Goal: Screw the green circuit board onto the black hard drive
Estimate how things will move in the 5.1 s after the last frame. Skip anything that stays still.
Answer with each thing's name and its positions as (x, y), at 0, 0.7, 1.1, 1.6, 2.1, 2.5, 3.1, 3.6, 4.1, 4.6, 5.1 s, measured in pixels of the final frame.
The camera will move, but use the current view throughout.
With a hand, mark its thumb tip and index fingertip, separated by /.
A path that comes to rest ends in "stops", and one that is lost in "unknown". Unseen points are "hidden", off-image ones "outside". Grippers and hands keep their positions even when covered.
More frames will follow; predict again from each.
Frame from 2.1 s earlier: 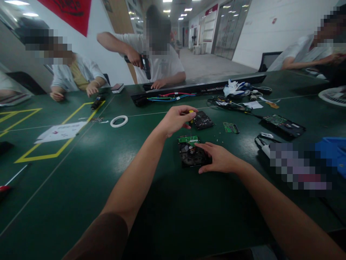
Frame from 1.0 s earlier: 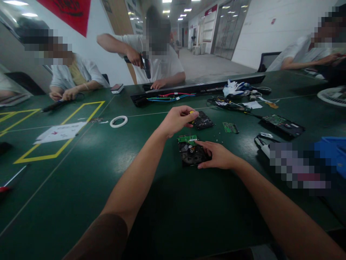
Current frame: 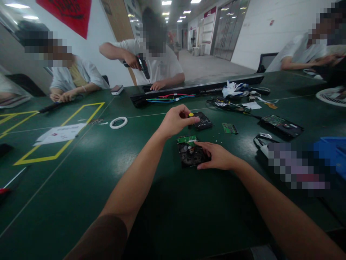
left hand: (199, 119)/(192, 117) (196, 115)/(201, 111) (196, 114)/(198, 113) (194, 113)/(198, 113) (198, 115)/(198, 117) (194, 114)/(199, 115) (191, 111)/(193, 113) (191, 112)/(196, 115) (193, 109)/(194, 113) stops
right hand: (198, 168)/(194, 141) (199, 168)/(194, 141) (198, 168)/(194, 141) (198, 167)/(194, 141) (198, 167)/(194, 141) (198, 167)/(194, 141) (198, 167)/(194, 141) (198, 167)/(194, 141) (198, 167)/(194, 140) (198, 145)/(193, 142) (194, 140)/(197, 140)

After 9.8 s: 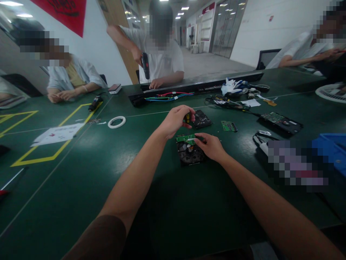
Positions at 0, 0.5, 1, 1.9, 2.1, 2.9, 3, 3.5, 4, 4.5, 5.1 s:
left hand: (191, 110)/(195, 113) (188, 108)/(191, 110) (189, 108)/(194, 111) (189, 107)/(189, 108) (190, 107)/(191, 110) (192, 108)/(196, 111) (194, 108)/(196, 112) (190, 109)/(194, 112) (190, 109)/(191, 110) (191, 109)/(195, 112) (190, 109)/(194, 112)

